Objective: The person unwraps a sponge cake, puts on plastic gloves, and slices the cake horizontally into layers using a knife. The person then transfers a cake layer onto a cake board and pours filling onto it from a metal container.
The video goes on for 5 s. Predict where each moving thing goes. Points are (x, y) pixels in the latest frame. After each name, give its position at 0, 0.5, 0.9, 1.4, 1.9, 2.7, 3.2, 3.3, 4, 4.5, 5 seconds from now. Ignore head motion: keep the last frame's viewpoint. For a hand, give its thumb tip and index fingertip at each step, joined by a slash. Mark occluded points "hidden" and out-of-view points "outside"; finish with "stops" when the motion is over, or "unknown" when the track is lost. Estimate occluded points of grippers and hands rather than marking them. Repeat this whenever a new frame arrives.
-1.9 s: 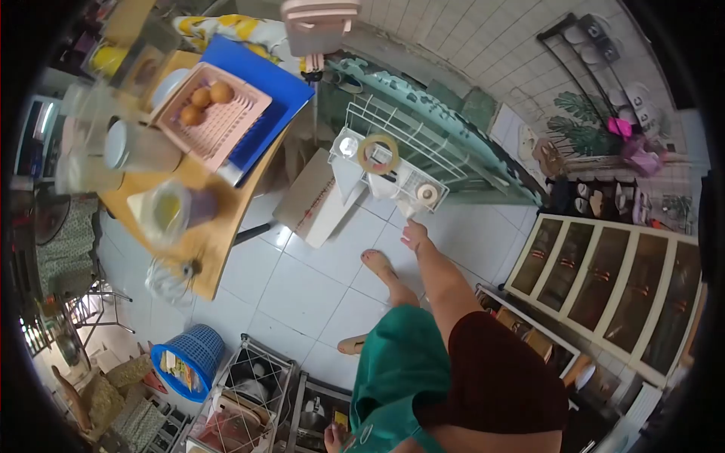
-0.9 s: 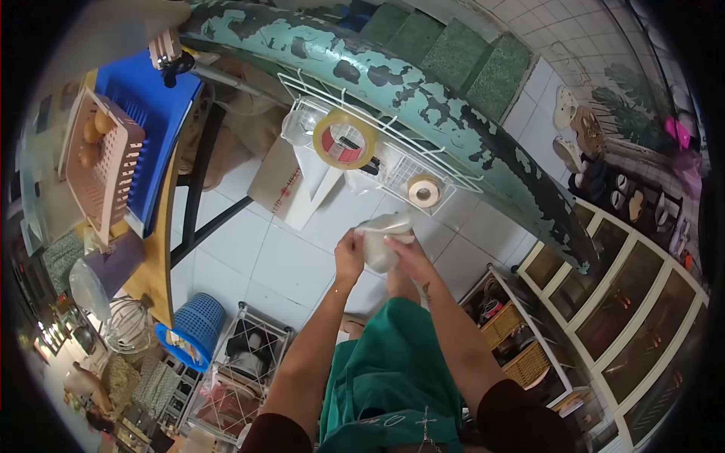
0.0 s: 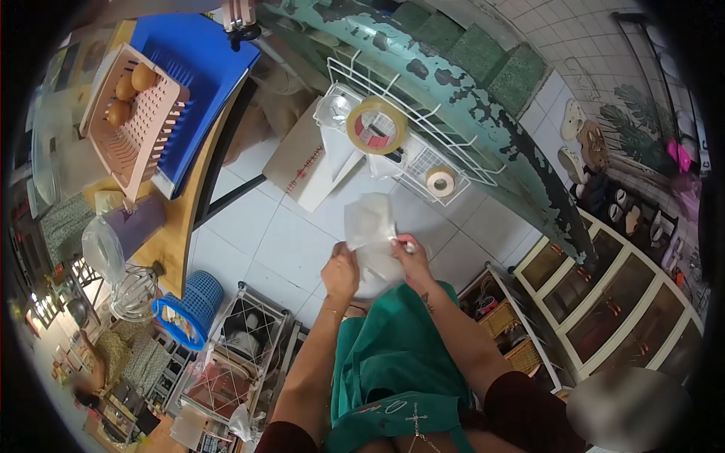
bundle of spare clear plastic gloves: (399, 243) (399, 194) (421, 179) (310, 319) hidden hidden hidden hidden hidden hidden hidden
left hand: (352, 253)/(349, 247) (293, 309)/(291, 314) (301, 336)/(300, 328) (275, 400)/(291, 404) (282, 449)/(288, 442) outside outside outside outside outside outside
right hand: (390, 243)/(393, 241) (419, 188)/(425, 185) (424, 181)/(431, 178) (267, 325)/(260, 307) (236, 436)/(232, 433) outside outside outside outside outside outside

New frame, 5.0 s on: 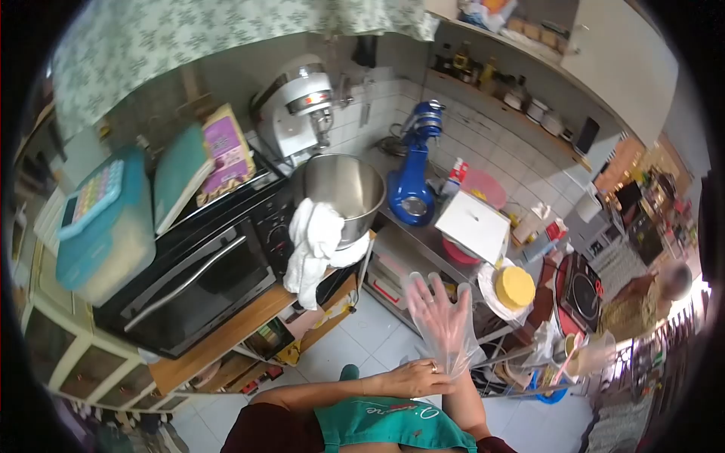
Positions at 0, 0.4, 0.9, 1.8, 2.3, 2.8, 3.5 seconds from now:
left hand: (437, 385)/(451, 383) (319, 350)/(295, 325) outside unknown
right hand: (470, 288)/(439, 272) (354, 340)/(346, 337) (263, 423)/(258, 419) outside (102, 433)/(106, 432) unknown

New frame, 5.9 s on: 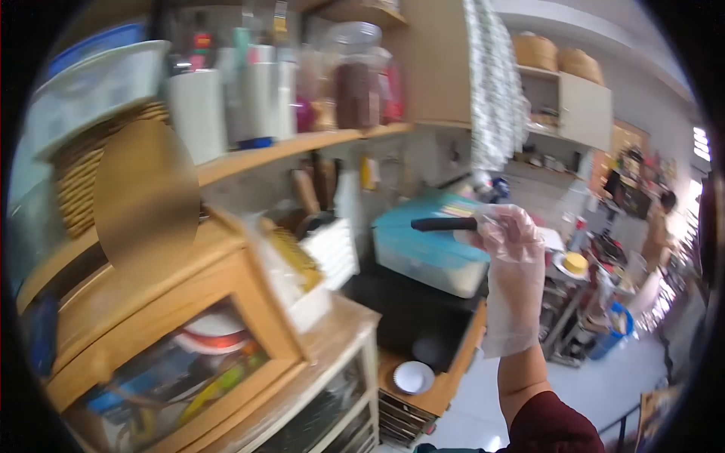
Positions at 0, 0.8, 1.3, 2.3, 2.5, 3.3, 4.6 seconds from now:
black-handled knife: (459, 224) (612, 335) (601, 293) (590, 265) (590, 264) (588, 262) (582, 270)
left hand: outside/(337, 451) (603, 347)/(597, 349) (594, 294)/(592, 294) (584, 260)/(580, 252) (582, 263)/(578, 255) (581, 266)/(579, 256) (575, 256)/(569, 252)
right hand: (487, 221)/(487, 214) (621, 326)/(621, 326) (604, 293)/(605, 294) (591, 264)/(590, 269) (592, 266)/(591, 270) (587, 265)/(587, 269) (582, 270)/(581, 274)

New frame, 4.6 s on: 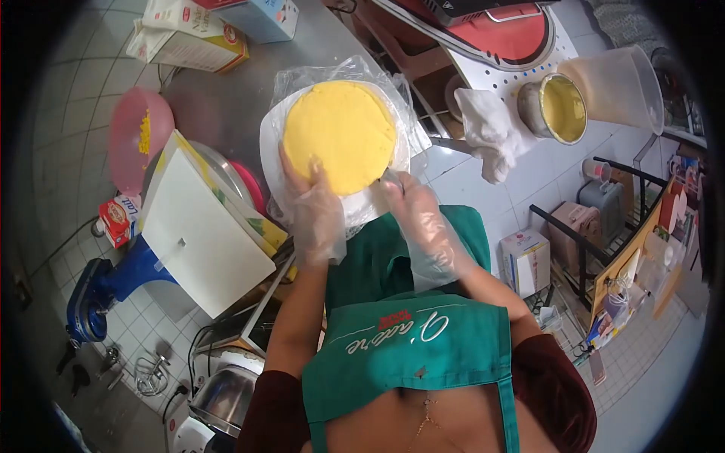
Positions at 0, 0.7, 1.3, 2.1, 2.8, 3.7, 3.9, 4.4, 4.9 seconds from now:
round yellow sponge cake: (339, 137) (338, 140) (333, 145) (332, 148) (334, 148) (361, 166) stops
black-handled knife: (387, 178) (369, 200) (360, 203) (343, 202) (336, 236) (448, 164) (435, 159) (434, 155) (426, 231)
left hand: (321, 164)/(284, 148) (311, 170)/(280, 148) (298, 184)/(272, 157) (306, 192)/(263, 167) (287, 209)/(278, 183) (312, 158)/(305, 146) (327, 192)/(308, 168) (304, 199)/(318, 187) (306, 196)/(330, 180)
right hand: (392, 189)/(393, 182) (366, 209)/(372, 204) (357, 209)/(360, 208) (339, 214)/(339, 213) (350, 252)/(359, 262) (438, 184)/(423, 181) (430, 175)/(418, 187) (425, 166)/(413, 173) (444, 238)/(434, 218)

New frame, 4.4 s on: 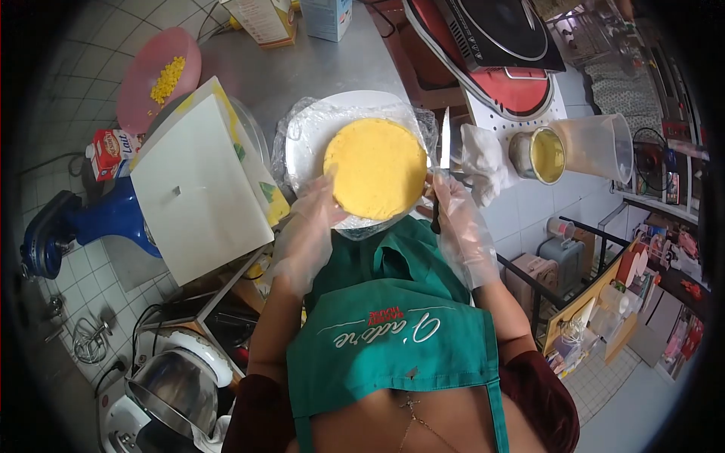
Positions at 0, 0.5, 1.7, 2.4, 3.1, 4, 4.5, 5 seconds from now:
round yellow sponge cake: (375, 169) (377, 169) (369, 161) (369, 161) (369, 161) (369, 161) (369, 161) (358, 157)
black-handled knife: (443, 168) (416, 236) (422, 205) (427, 186) (430, 163) (401, 111) (373, 103) (355, 102)
left hand: (324, 177)/(332, 173) (333, 172)/(349, 167) (386, 177)/(371, 136) (385, 175)/(374, 134) (379, 175)/(372, 133) (380, 173)/(367, 137) (378, 172)/(367, 139) (359, 179)/(312, 152)
right hand: (435, 174)/(421, 179) (431, 245)/(425, 226) (422, 218)/(430, 209) (422, 200)/(429, 182) (439, 177)/(442, 166) (414, 114)/(407, 101) (389, 104)/(376, 92) (367, 100)/(348, 91)

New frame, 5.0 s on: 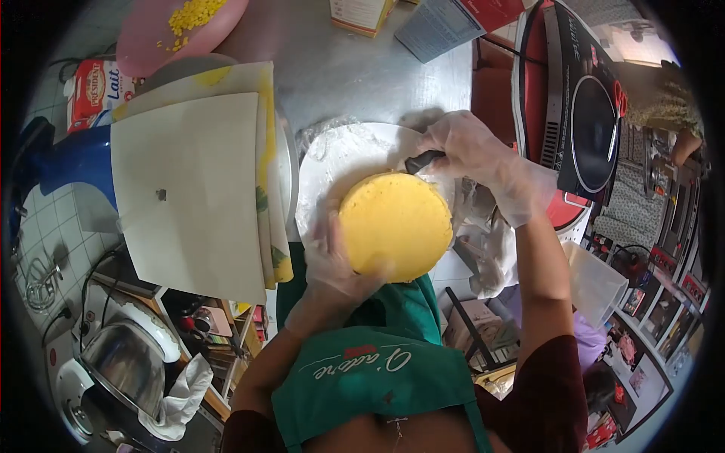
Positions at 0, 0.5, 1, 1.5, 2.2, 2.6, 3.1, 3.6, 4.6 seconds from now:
round yellow sponge cake: (394, 228) (392, 226) (386, 229) (392, 227) (400, 239) (393, 227) (399, 235) (392, 254) (385, 229)
black-handled knife: (419, 162) (405, 152) (457, 140) (454, 204) (480, 226) (479, 223) (477, 221) (490, 235) (400, 285)
left hand: (389, 262)/(347, 204) (373, 254)/(327, 201) (369, 240)/(340, 198) (364, 234)/(355, 208) (390, 269)/(385, 251) (352, 242)/(337, 212) (345, 249)/(351, 204) (330, 230)/(374, 215) (324, 218)/(332, 182)
right hand: (433, 168)/(416, 144) (419, 163)/(405, 144) (462, 159)/(470, 155) (439, 212)/(437, 205) (460, 250)/(458, 246) (449, 239)/(450, 237) (443, 236)/(446, 225) (446, 263)/(455, 236) (403, 289)/(411, 279)

